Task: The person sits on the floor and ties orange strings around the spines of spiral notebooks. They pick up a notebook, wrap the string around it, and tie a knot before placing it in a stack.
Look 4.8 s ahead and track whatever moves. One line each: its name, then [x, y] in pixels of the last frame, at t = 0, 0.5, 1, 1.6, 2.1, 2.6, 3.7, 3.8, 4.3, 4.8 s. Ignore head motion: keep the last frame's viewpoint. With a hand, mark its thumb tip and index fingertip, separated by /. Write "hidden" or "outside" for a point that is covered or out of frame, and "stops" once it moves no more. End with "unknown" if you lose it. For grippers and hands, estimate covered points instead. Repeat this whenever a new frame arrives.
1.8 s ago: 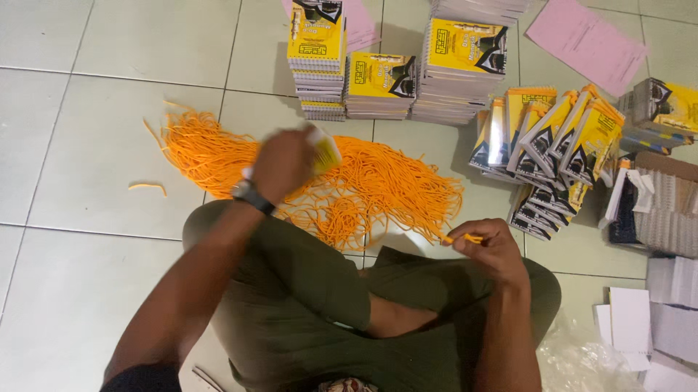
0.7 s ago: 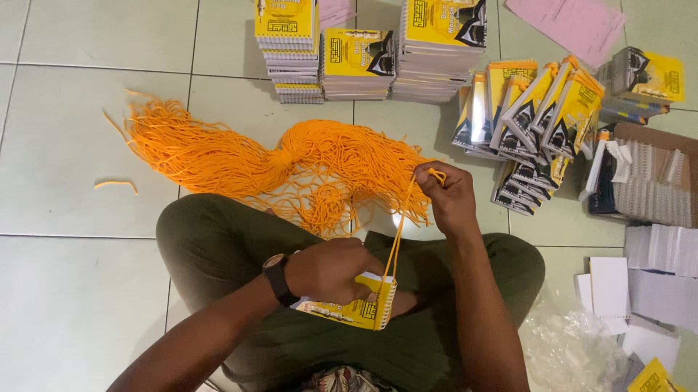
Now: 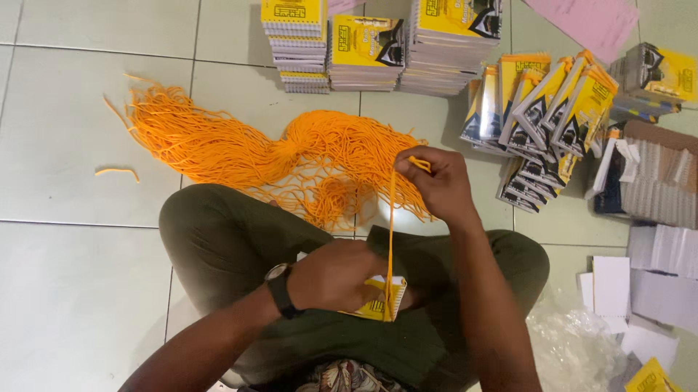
yellow spiral notebook: [365, 294] [324, 206] [361, 254] [368, 286] [381, 260] [376, 237] [405, 230] [403, 231] [380, 268] [381, 270]
orange string: [392, 229] [390, 217] [381, 248] [402, 253] [387, 233] [384, 204] [396, 228] [393, 229] [372, 232] [374, 230]
left hand: [392, 294]/[391, 280] [325, 179]/[311, 161] [365, 237]/[350, 243] [400, 281]/[394, 264] [385, 252]/[394, 237] [363, 207]/[355, 224] [390, 229]/[401, 214] [394, 245]/[398, 211] [366, 235]/[369, 218] [366, 235]/[367, 228]
right hand: [397, 158]/[394, 158] [396, 222]/[392, 227] [378, 228]/[359, 226] [410, 164]/[402, 186] [409, 178]/[405, 197] [416, 218]/[406, 207] [398, 235]/[398, 214] [401, 233]/[395, 212] [379, 233]/[368, 227] [384, 227]/[385, 223]

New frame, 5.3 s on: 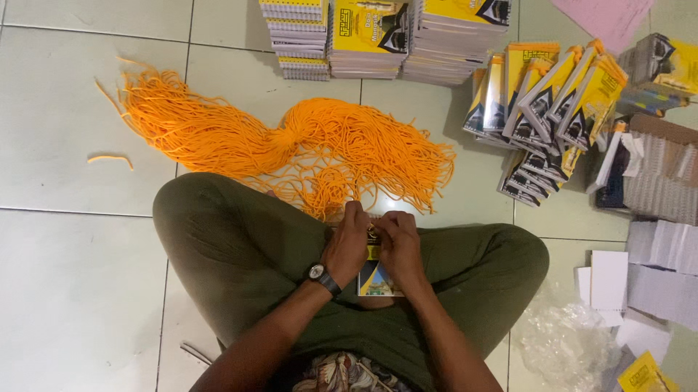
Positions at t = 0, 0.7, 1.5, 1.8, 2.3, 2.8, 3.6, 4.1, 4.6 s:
yellow spiral notebook: [380, 261] [382, 262] [380, 265] [380, 265] [382, 263] [383, 250] [589, 71] [578, 83] [578, 83]
orange string: [373, 224] [375, 221] [370, 221] [373, 222] [376, 225] [383, 214] [571, 43] stops
left hand: [362, 232]/[361, 206] [366, 221]/[369, 223] [367, 222]/[370, 222] [370, 221]/[374, 222] [371, 222]/[375, 224] [369, 213]/[367, 205] [369, 205]/[371, 197] [345, 179]/[344, 163] [361, 189]/[362, 174]
right hand: [378, 225]/[378, 218] [387, 235]/[376, 227] [379, 223]/[371, 218] [384, 217]/[380, 218] [387, 221]/[378, 221] [387, 225]/[417, 195] [540, 93]/[556, 78] [402, 172]/[402, 167] [370, 200]/[372, 179]

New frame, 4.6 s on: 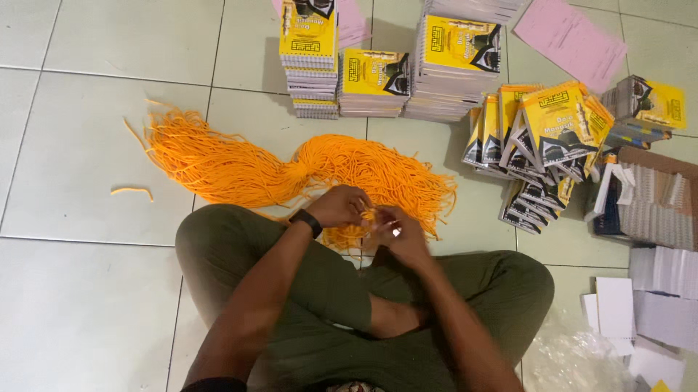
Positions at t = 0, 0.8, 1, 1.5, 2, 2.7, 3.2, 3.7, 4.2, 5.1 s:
yellow spiral notebook: [462, 45] [462, 45] [462, 45] [462, 45] [462, 45] [462, 45] [462, 45] [402, 50] [384, 225] [384, 228]
orange string: [371, 216] [462, 228] [571, 255] [430, 237] [428, 228] [420, 215] [431, 216] [440, 212] [454, 219] [441, 222]
left hand: [368, 221]/[369, 206] [310, 174]/[307, 183] [309, 168]/[301, 168] [419, 246]/[420, 236] [371, 226]/[384, 228] [388, 193]/[391, 200] [459, 82]/[425, 77] [384, 50]/[365, 63] [374, 193]/[380, 191] [380, 198]/[385, 202]
right hand: [377, 231]/[379, 211] [573, 220]/[567, 218] [686, 273]/[687, 258] [448, 235]/[450, 221] [435, 244]/[458, 208] [421, 227]/[419, 210] [425, 215]/[419, 215] [438, 207]/[433, 206] [463, 215]/[455, 214] [439, 219]/[434, 221]

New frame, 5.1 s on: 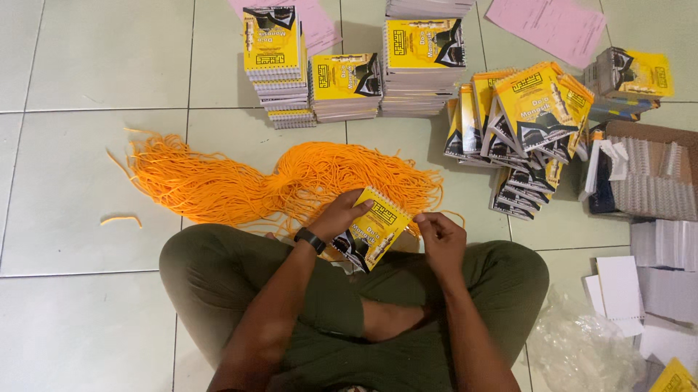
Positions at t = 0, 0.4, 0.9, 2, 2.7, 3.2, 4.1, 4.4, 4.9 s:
yellow spiral notebook: [369, 230] [369, 227] [369, 227] [370, 228] [368, 236] [365, 240] [353, 231] stops
orange string: [421, 219] [419, 218] [420, 219] [419, 215] [413, 222] [388, 211] [329, 195] [397, 197] [385, 190]
left hand: [361, 201]/[368, 204] [359, 198]/[368, 202] [364, 198]/[372, 202] [365, 199]/[373, 197] [368, 208]/[371, 198] [375, 206]/[383, 188] [175, 122]/[196, 115] [393, 216]/[400, 214] [346, 183]/[358, 191]
right hand: [418, 216]/[415, 219] [417, 217]/[416, 216] [421, 218]/[416, 222] [424, 220]/[416, 200] [395, 224]/[412, 195] [399, 222]/[403, 202] [437, 207]/[431, 181] [399, 186]/[407, 172] [426, 206]/[426, 184]

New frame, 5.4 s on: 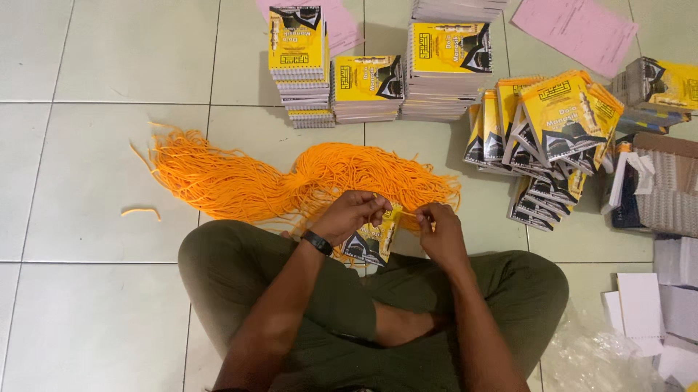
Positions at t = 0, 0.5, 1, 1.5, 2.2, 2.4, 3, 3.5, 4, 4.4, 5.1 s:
orange string: [406, 215] [388, 208] [394, 211] [396, 213] [403, 215] [398, 212] [391, 214] [398, 213] stops
left hand: [381, 198]/[388, 209] [374, 188]/[385, 189] [388, 202]/[391, 203] [392, 212]/[396, 212] [398, 219]/[401, 218] [393, 206]/[401, 213] [390, 215]/[390, 210] [394, 212]/[399, 206] [390, 212]/[394, 206] [399, 212]/[396, 206] [391, 212]/[387, 208]
right hand: [419, 214]/[415, 211] [404, 212]/[402, 211] [396, 209]/[396, 208] [402, 213]/[398, 202] [413, 207]/[414, 204] [400, 215]/[404, 213] [396, 211]/[394, 213] [401, 210]/[405, 209] [398, 211]/[395, 214] [407, 209]/[401, 214] [396, 213]/[397, 212]

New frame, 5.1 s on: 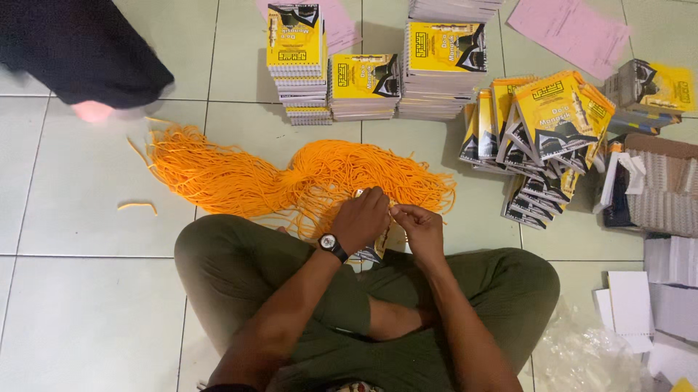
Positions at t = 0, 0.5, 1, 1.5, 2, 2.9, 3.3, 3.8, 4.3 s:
yellow spiral notebook: [370, 229] [370, 229] [370, 229] [370, 229] [370, 229] [347, 202] [319, 179] [337, 236] [387, 330]
orange string: [392, 208] [393, 210] [393, 209] [391, 211] [398, 218] [474, 210] [444, 203] [430, 222] [420, 258]
left hand: [386, 209]/[382, 206] [385, 208]/[385, 204] [386, 211]/[389, 203] [386, 210]/[388, 206] [390, 223]/[393, 216] [352, 194]/[338, 177] [320, 166]/[319, 147] [338, 238]/[351, 205] [405, 323]/[409, 318]
right hand: [391, 211]/[392, 209] [397, 212]/[394, 210] [400, 210]/[396, 214] [394, 217]/[388, 218] [398, 213]/[394, 217] [512, 194]/[506, 196] [475, 194]/[466, 199] [455, 203]/[450, 207] [423, 211]/[429, 211]

